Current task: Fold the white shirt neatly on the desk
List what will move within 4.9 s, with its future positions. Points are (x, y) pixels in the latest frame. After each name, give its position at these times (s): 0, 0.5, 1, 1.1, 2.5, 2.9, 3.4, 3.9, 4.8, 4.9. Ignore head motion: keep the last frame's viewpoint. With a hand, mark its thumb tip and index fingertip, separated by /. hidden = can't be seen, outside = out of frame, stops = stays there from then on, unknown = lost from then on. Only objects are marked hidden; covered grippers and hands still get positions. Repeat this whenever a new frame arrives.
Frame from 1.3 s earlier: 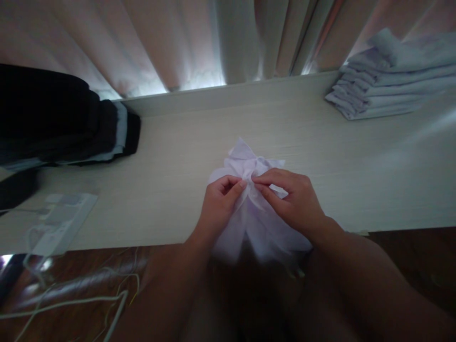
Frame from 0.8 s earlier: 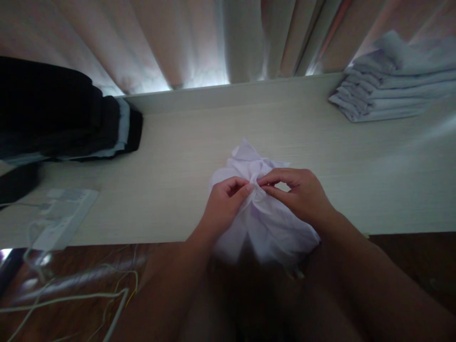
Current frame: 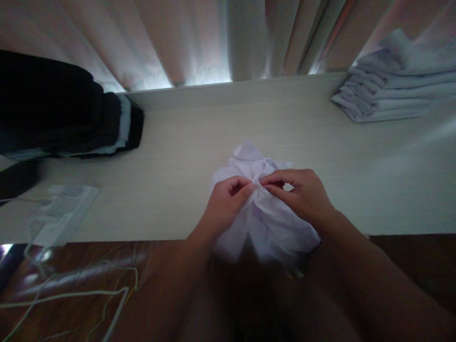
right hand: (264, 187)/(260, 185) (261, 188)/(258, 187) (262, 185)/(256, 185) (263, 185)/(257, 184) (260, 191)/(258, 189) (256, 188)/(254, 187) (255, 185)/(255, 182) (256, 187)/(261, 184) (258, 190)/(264, 184) (258, 190)/(263, 184)

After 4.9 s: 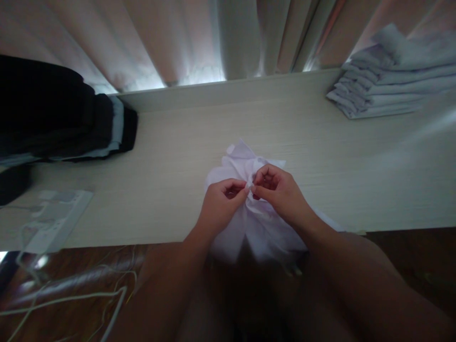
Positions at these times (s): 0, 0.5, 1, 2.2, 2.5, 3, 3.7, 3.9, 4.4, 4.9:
left hand: (250, 190)/(250, 189) (250, 190)/(252, 190) (250, 193)/(251, 190) (248, 183)/(250, 192) (249, 183)/(245, 187) (247, 182)/(242, 186) (243, 180)/(242, 184) (244, 181)/(243, 184) (243, 212)/(239, 220) (209, 161)/(206, 167)
right hand: (253, 190)/(258, 183) (253, 187)/(256, 182) (252, 187)/(256, 183) (252, 190)/(256, 182) (250, 189)/(252, 195) (252, 187)/(259, 194) (253, 187)/(258, 193) (253, 187)/(257, 193) (269, 174)/(273, 179) (274, 168)/(270, 176)

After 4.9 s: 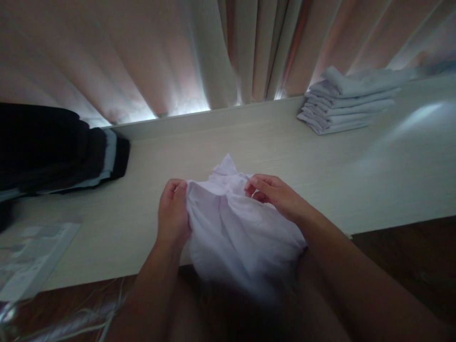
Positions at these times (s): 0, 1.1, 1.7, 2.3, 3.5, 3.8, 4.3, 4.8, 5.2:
right hand: (251, 186)/(249, 193) (269, 203)/(279, 206) (248, 214)/(241, 201) (276, 216)/(282, 213) (239, 204)/(233, 201) (237, 205)/(233, 201) (233, 207)/(229, 205) stops

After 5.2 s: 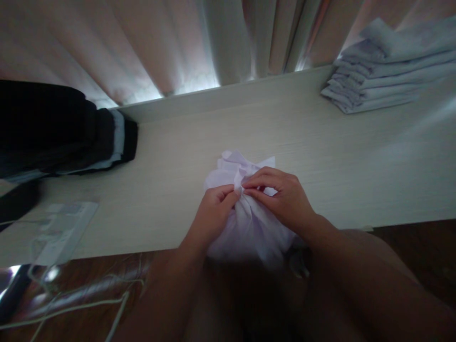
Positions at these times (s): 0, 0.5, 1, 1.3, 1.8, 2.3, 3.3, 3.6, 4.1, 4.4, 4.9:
white shirt: (245, 214) (246, 214) (247, 212) (248, 212) (249, 211) (249, 211) (254, 211) stops
left hand: (241, 189)/(244, 205) (242, 190)/(250, 197) (244, 190)/(251, 202) (246, 189)/(249, 203) (245, 189)/(248, 197) (245, 189)/(246, 197) (248, 199)/(249, 203) (247, 199)/(246, 208) (249, 198)/(257, 199) (252, 203)/(258, 203) (251, 204)/(258, 203)
right hand: (246, 191)/(242, 189) (246, 192)/(241, 190) (247, 191)/(245, 189) (250, 191)/(249, 191) (252, 191)/(248, 192) (250, 191)/(250, 191) (251, 193)/(250, 193) (250, 194)/(249, 194) (255, 197)/(245, 191) (256, 199)/(255, 198) (259, 202)/(253, 199)

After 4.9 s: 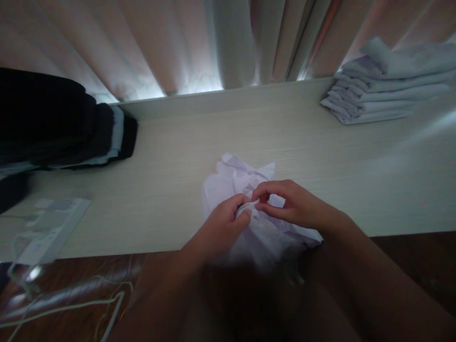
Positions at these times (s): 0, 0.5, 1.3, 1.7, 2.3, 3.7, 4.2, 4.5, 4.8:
white shirt: (254, 216) (255, 217) (256, 217) (256, 217) (255, 217) (260, 220) (262, 222) (259, 220) (250, 219)
left hand: (251, 209)/(258, 209) (254, 211)/(261, 212) (250, 214)/(251, 212) (249, 213)/(250, 214) (256, 210)/(254, 213) (262, 216)/(261, 224) (264, 221)/(260, 225) (258, 212)/(252, 214) (250, 201)/(242, 203)
right hand: (259, 208)/(253, 204) (261, 210)/(256, 210) (260, 210)/(258, 209) (261, 210)/(258, 209) (259, 207)/(257, 207) (262, 217)/(260, 214) (263, 219)/(260, 215) (261, 207)/(260, 196) (255, 213)/(259, 217)

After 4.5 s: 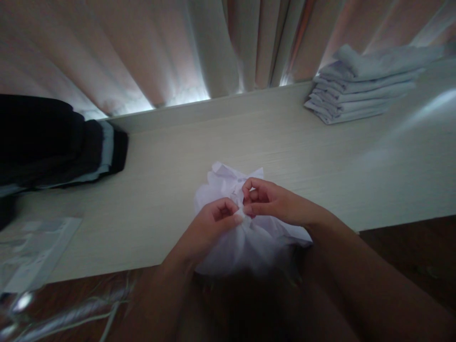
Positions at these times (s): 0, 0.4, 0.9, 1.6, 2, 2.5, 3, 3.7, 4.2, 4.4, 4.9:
white shirt: (246, 225) (238, 225) (239, 225) (246, 222) (240, 226) (241, 226) (241, 227) (241, 227) (236, 226) stops
left hand: (245, 217)/(240, 220) (236, 207)/(230, 210) (232, 204)/(227, 207) (234, 201)/(236, 200) (222, 186)/(227, 185) (212, 176)/(215, 174) (212, 190)/(206, 191) (234, 195)/(227, 201) (230, 203)/(224, 209) stops
right hand: (246, 212)/(246, 201) (242, 219)/(247, 222) (242, 216)/(251, 216) (250, 178)/(255, 184) (261, 230)/(276, 228) (249, 179)/(259, 192) (250, 185)/(254, 180) (244, 189)/(247, 192) (239, 200)/(238, 199) stops

